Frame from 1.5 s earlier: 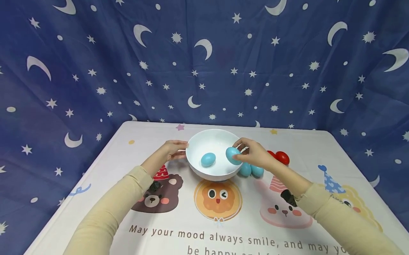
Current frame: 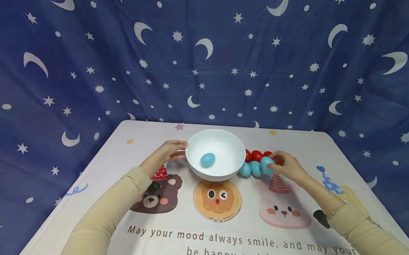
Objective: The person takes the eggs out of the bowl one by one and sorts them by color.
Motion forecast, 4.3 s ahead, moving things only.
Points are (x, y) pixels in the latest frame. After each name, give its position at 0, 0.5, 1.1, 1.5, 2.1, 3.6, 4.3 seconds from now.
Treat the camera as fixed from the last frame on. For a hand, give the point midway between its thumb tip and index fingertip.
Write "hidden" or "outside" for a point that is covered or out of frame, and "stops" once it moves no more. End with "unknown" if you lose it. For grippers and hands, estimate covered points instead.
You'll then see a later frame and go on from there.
right hand: (267, 163) (270, 167) (269, 169) (269, 168) (265, 154) (214, 146) (205, 154)

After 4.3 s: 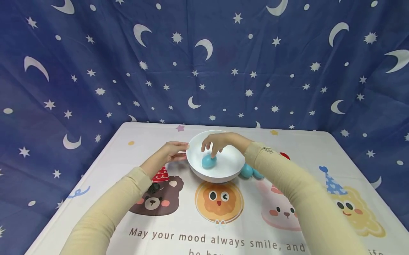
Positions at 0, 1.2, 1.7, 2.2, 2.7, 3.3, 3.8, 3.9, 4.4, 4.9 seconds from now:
light blue egg: (209, 161) (210, 161) (215, 157) (218, 156) (217, 157) (225, 155) (243, 156) (247, 155) (273, 159) (283, 164)
right hand: (206, 155) (207, 160) (212, 157) (215, 155) (214, 156) (223, 154) (241, 154) (245, 154) (270, 156) (281, 160)

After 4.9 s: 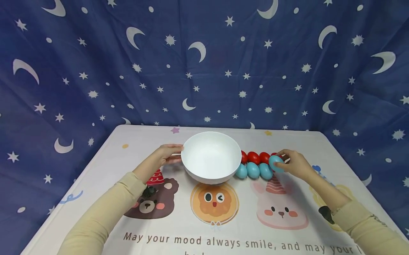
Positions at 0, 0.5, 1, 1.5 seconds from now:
light blue egg: (277, 164) (280, 169) stops
right hand: (274, 160) (278, 167) stops

